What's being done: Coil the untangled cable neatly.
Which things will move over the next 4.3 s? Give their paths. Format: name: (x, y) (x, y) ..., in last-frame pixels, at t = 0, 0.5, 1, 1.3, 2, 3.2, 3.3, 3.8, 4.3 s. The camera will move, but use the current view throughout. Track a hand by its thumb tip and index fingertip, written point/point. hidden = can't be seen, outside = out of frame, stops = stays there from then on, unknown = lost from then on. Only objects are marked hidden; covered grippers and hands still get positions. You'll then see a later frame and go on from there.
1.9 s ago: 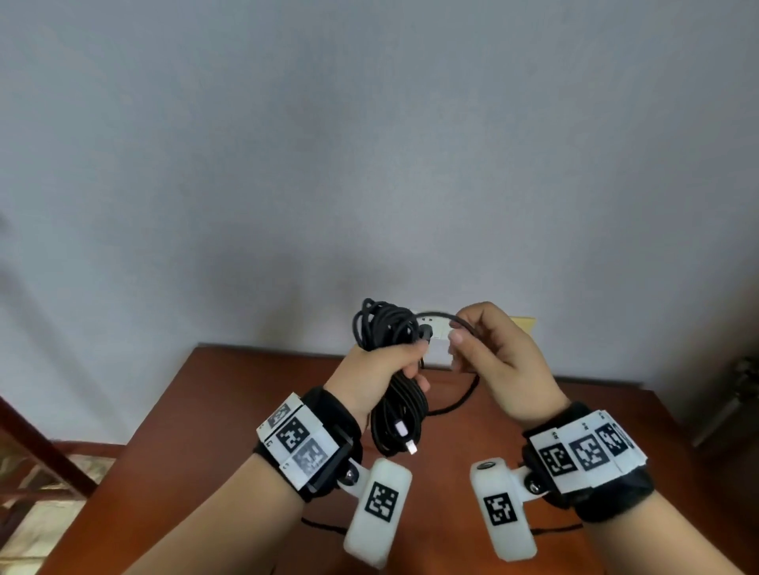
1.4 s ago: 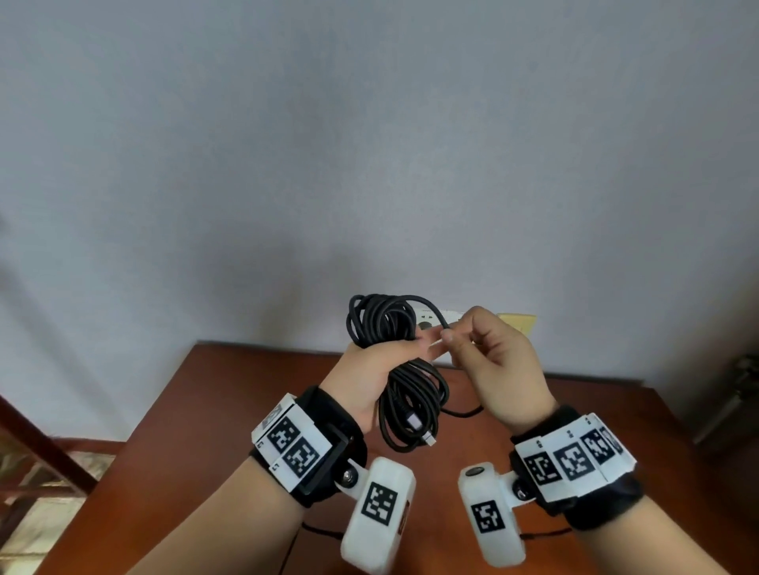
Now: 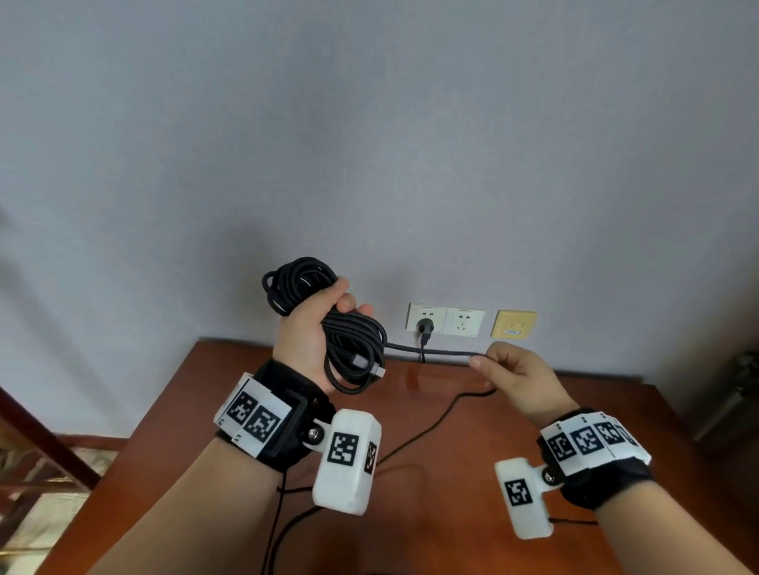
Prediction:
black coiled cable: (328, 322) (364, 346) (410, 372) (422, 389) (392, 368) (332, 332) (329, 331) (361, 342) (403, 376)
left hand: (344, 280)/(336, 300) (396, 318)/(391, 330) (450, 325)/(460, 352) (463, 388)/(471, 379) (431, 342)/(429, 346) (347, 294)/(345, 308) (341, 292)/(339, 306) (395, 314)/(386, 322) (446, 391)/(442, 381)
right hand: (469, 360)/(491, 380) (451, 352)/(443, 345) (421, 351)/(455, 347) (414, 345)/(461, 333) (427, 343)/(425, 365) (438, 417)/(440, 426) (449, 385)/(457, 400) (441, 361)/(419, 360) (415, 367)/(448, 332)

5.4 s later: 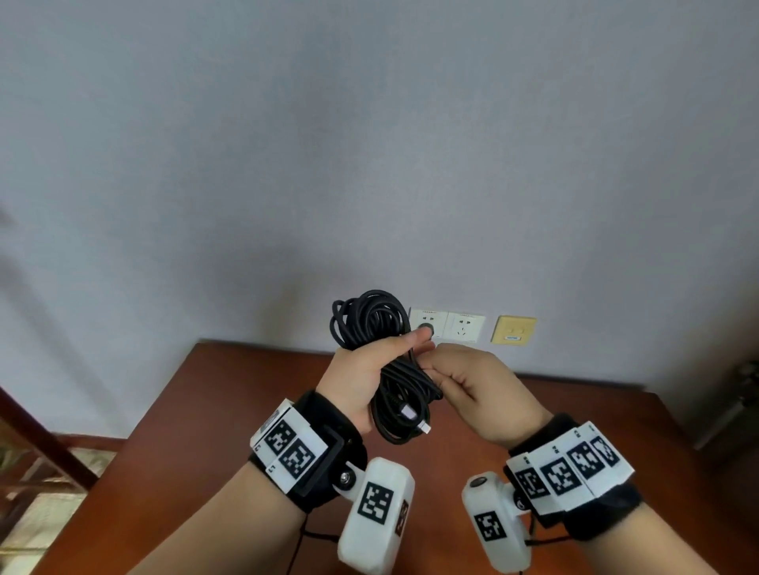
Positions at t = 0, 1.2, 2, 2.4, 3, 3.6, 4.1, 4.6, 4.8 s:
black coiled cable: (387, 364) (361, 356) (383, 366) (385, 368) (394, 367) (373, 350) (332, 330) (386, 375) (399, 388)
left hand: (429, 341)/(434, 340) (404, 323)/(393, 337) (415, 339)/(407, 352) (416, 339)/(412, 353) (435, 351)/(442, 337) (400, 322)/(405, 332) (360, 307)/(358, 312) (443, 367)/(421, 368) (446, 408)/(431, 385)
right hand: (426, 370)/(410, 378) (447, 351)/(428, 352) (461, 345)/(460, 348) (442, 343)/(435, 348) (428, 359)/(435, 386) (431, 374)/(435, 403) (448, 379)/(446, 386) (421, 378)/(451, 367) (411, 387)/(457, 353)

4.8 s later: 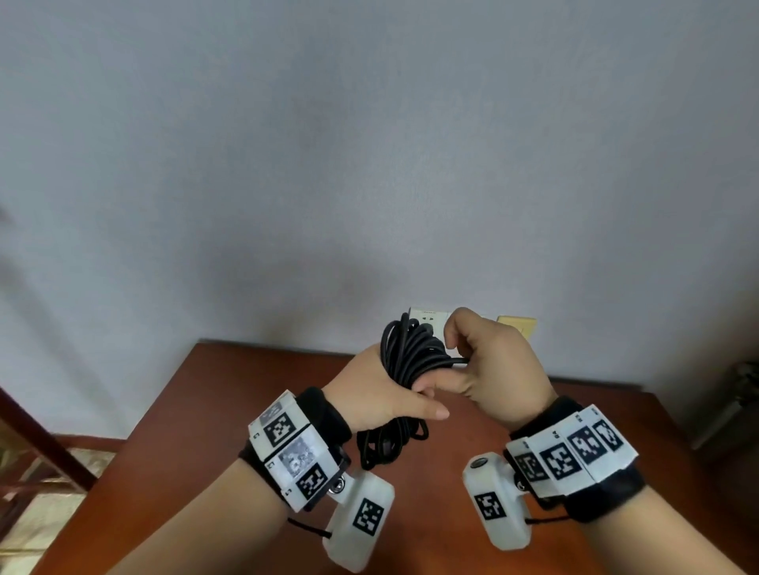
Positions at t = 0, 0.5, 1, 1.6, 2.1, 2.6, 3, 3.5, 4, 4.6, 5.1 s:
black coiled cable: (401, 387) (374, 357) (404, 383) (421, 378) (434, 378) (389, 369) (435, 403) (409, 348) (409, 356) (439, 388) (396, 360)
left hand: (447, 407)/(432, 384) (400, 340)/(398, 342) (432, 391)/(437, 384) (451, 399)/(466, 365) (459, 417)/(476, 385) (412, 389)/(411, 394) (409, 416)/(405, 411) (412, 372)/(406, 339) (384, 364)/(384, 341) (432, 424)/(436, 401) (418, 365)/(404, 337)
right hand: (413, 385)/(458, 351) (471, 327)/(449, 326) (413, 369)/(401, 298) (418, 354)/(415, 307) (422, 345)/(425, 305) (460, 324)/(450, 322) (423, 319)/(414, 322) (428, 377)/(429, 401) (414, 397)/(411, 398) (455, 377)/(446, 386) (414, 393)/(421, 381)

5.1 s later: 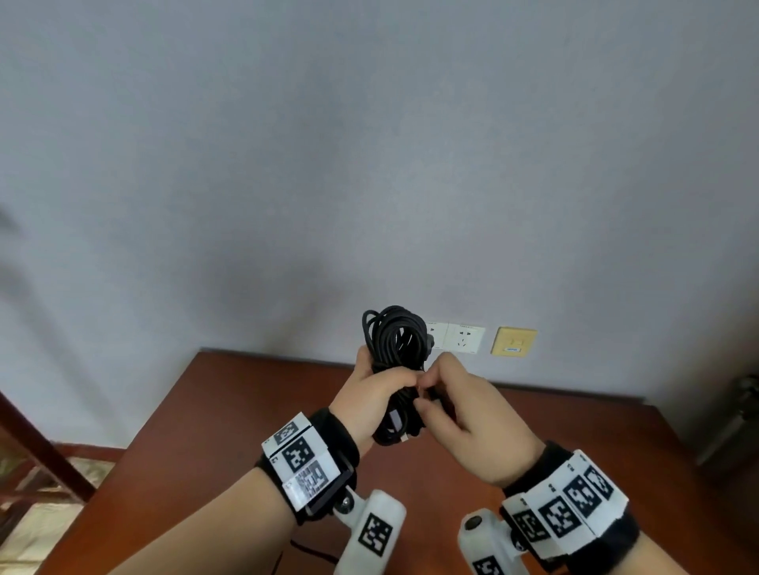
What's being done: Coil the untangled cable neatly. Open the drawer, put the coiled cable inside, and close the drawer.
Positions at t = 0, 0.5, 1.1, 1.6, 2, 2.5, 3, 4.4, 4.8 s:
black coiled cable: (397, 371) (397, 368) (405, 383) (414, 383) (403, 384) (407, 393) (416, 408) (425, 516) outside
left hand: (419, 376)/(405, 348) (426, 368)/(393, 347) (415, 387)/(422, 359) (425, 376)/(426, 329) (415, 371)/(420, 331) (420, 377)/(417, 334) (433, 390)/(431, 348) (388, 439)/(392, 431) outside
right hand: (414, 404)/(422, 393) (416, 368)/(434, 386) (402, 361)/(414, 356) (416, 352)/(402, 326) (418, 360)/(399, 322) (405, 364)/(397, 348) (418, 382)/(404, 345) (430, 502)/(431, 459) outside

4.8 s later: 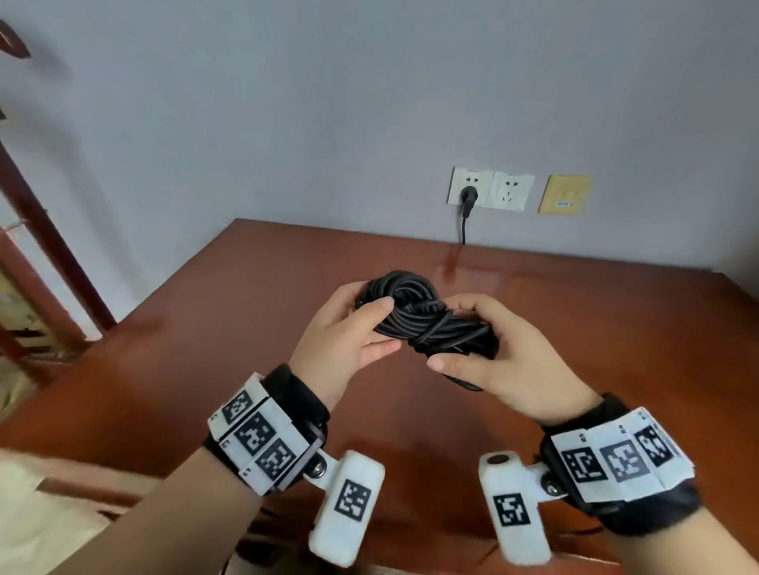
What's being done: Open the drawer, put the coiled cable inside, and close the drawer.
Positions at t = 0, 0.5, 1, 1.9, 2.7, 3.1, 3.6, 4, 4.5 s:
black coiled cable: (428, 324) outside outside outside outside outside outside hidden hidden
wooden drawer with ring pull: hidden outside (236, 521) outside outside outside (233, 572) (228, 539) (266, 544)
left hand: (386, 301)/(391, 289) (267, 538)/(281, 491) (220, 526)/(214, 519) outside outside outside (290, 559)/(287, 476) (295, 519)/(284, 489) (297, 503)/(290, 485)
right hand: (430, 365)/(437, 314) outside/(345, 521) outside/(289, 510) outside/(275, 545) outside/(310, 549) outside/(316, 559) (332, 574)/(357, 485) (343, 539)/(361, 498) (357, 518)/(368, 502)

